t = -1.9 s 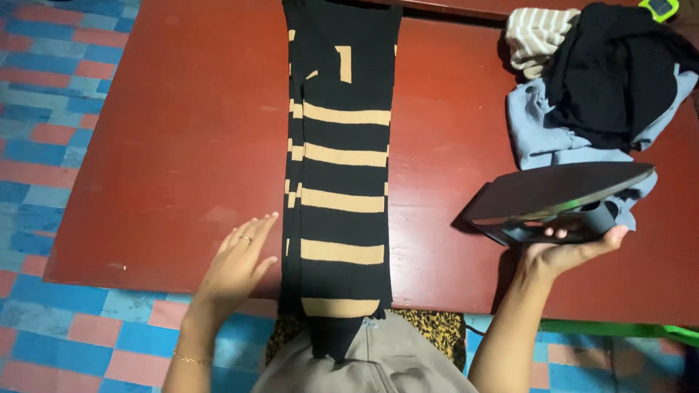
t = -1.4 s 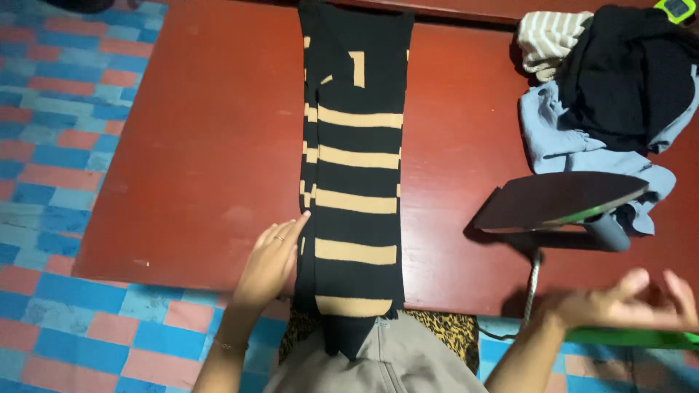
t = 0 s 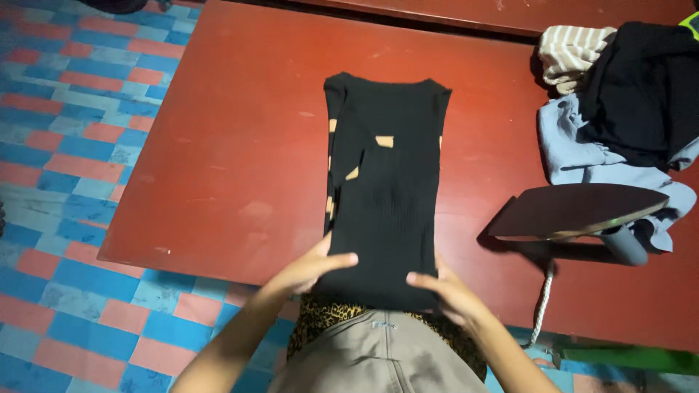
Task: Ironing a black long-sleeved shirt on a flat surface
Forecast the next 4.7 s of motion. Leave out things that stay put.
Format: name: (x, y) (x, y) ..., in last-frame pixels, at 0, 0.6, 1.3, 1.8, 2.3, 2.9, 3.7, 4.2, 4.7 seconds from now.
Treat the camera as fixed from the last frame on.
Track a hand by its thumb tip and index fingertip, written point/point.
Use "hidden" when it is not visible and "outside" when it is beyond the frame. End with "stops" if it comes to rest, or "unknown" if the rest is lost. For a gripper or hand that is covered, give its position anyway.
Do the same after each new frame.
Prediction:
black and tan striped garment: (384, 196) (384, 197) (385, 196) (376, 225) (371, 203) (383, 199) (321, 156) (276, 90) (242, 70)
left hand: (358, 258)/(355, 223) (369, 226)/(342, 169) (365, 305)/(399, 281) (366, 269)/(403, 244) (353, 123)/(351, 113) (386, 206)/(362, 172) (330, 142)/(312, 100) (300, 98)/(281, 64) (292, 109)/(268, 57)
right hand: (408, 280)/(412, 245) (408, 222)/(443, 176) (367, 208)/(354, 188) (390, 257)/(373, 247) (404, 193)/(412, 178) (415, 201)/(476, 159) (345, 145)/(369, 137) (339, 170)/(338, 153) outside/(524, 373)

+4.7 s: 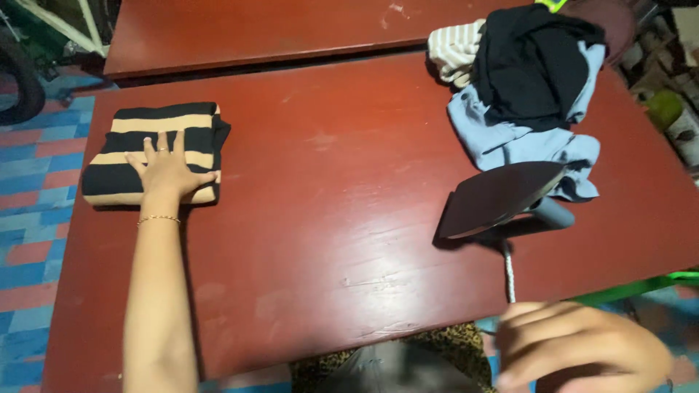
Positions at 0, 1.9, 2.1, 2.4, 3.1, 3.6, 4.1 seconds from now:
clothes iron with blue-grey handle: (507, 203) (507, 203) (507, 203) (507, 203) (507, 203) (504, 202) (549, 192)
black long-sleeved shirt: (529, 68) hidden (399, 90) (360, 207) (354, 236) (329, 229) (328, 234)
left hand: (220, 174)/(179, 131) (260, 189)/(234, 174) (261, 188)/(234, 174) (259, 188)/(235, 172) (388, 283)/(370, 221) (348, 216)/(353, 199) (348, 237)/(360, 188)

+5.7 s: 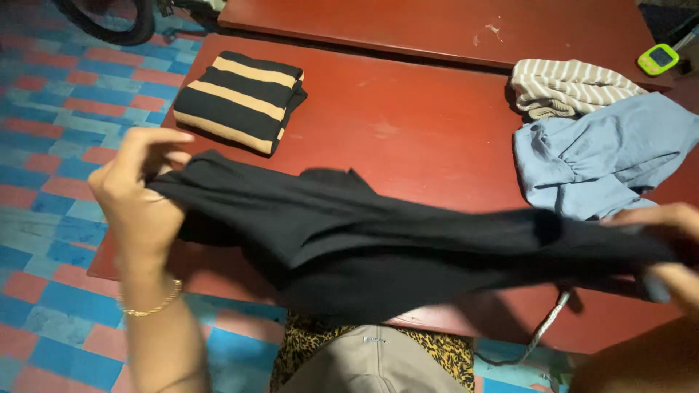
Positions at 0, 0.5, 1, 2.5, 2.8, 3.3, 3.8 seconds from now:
black long-sleeved shirt: (360, 246) (381, 193) (389, 194) (365, 217) (370, 220) (368, 209) (362, 206)
left hand: (181, 162)/(188, 146) (62, 79)/(80, 44) (260, 47)/(258, 52) (275, 73)/(276, 61) (358, 138)/(347, 108) (344, 147)/(340, 118) (305, 244)/(289, 209)

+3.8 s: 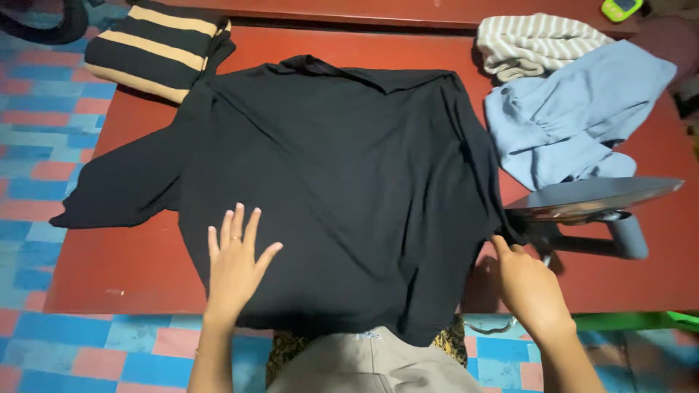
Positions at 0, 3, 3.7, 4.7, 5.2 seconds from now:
black long-sleeved shirt: (333, 196) (357, 168) (339, 183) (346, 198) (354, 191)
left hand: (278, 245)/(256, 210) (324, 144)/(325, 122) (221, 268)/(204, 279) (187, 284)/(171, 255) (261, 125)/(239, 103)
right hand: (507, 270)/(494, 245) (655, 302)/(626, 294) (474, 247)/(473, 256) (527, 301)/(519, 298) (452, 134)/(460, 131)

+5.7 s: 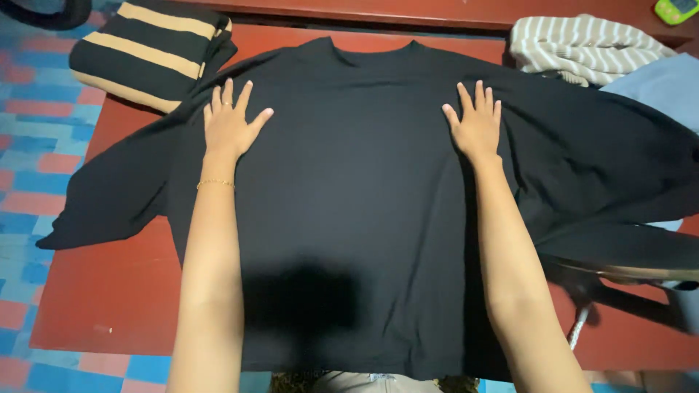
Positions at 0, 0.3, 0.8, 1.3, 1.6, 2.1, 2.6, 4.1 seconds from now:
clothes iron with blue-grey handle: (625, 267) (625, 267) (625, 267) (625, 267) (625, 267) (634, 261) (641, 265) (440, 262)
left hand: (271, 110)/(249, 87) (256, 98)/(246, 89) (312, 196)/(304, 177) (274, 271)/(258, 234) (268, 271)/(254, 234) (261, 270)/(250, 237) (261, 269)/(250, 237) (433, 385)/(471, 346)
right hand: (446, 106)/(460, 87) (465, 101)/(474, 97) (412, 197)/(437, 164) (474, 289)/(487, 250) (576, 308)/(599, 317) outside outside/(694, 276) (571, 218)/(583, 214)

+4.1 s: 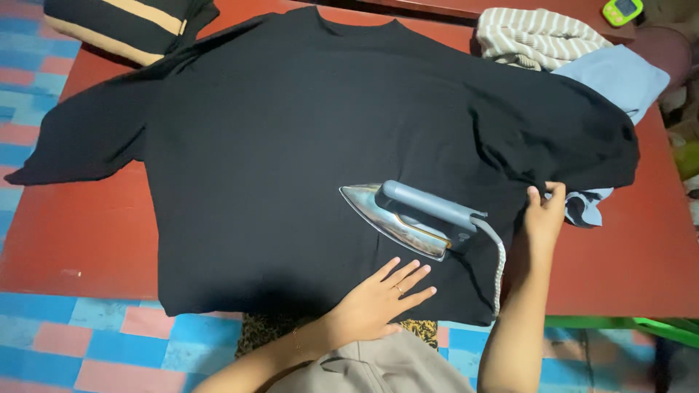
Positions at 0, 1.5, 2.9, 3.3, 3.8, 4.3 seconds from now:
clothes iron with blue-grey handle: (410, 218) (401, 215) (412, 158) (402, 172) (454, 146) (457, 148)
left hand: (400, 329)/(434, 290) (321, 145)/(317, 123) (303, 142)/(302, 113) (259, 118)/(242, 91) (241, 114)/(221, 88) (338, 94)/(335, 65)
right hand: (526, 188)/(536, 184) (377, 183)/(400, 191) (389, 135)/(426, 130) (387, 163)/(406, 150) (451, 112)/(479, 120) (448, 121)/(479, 131)

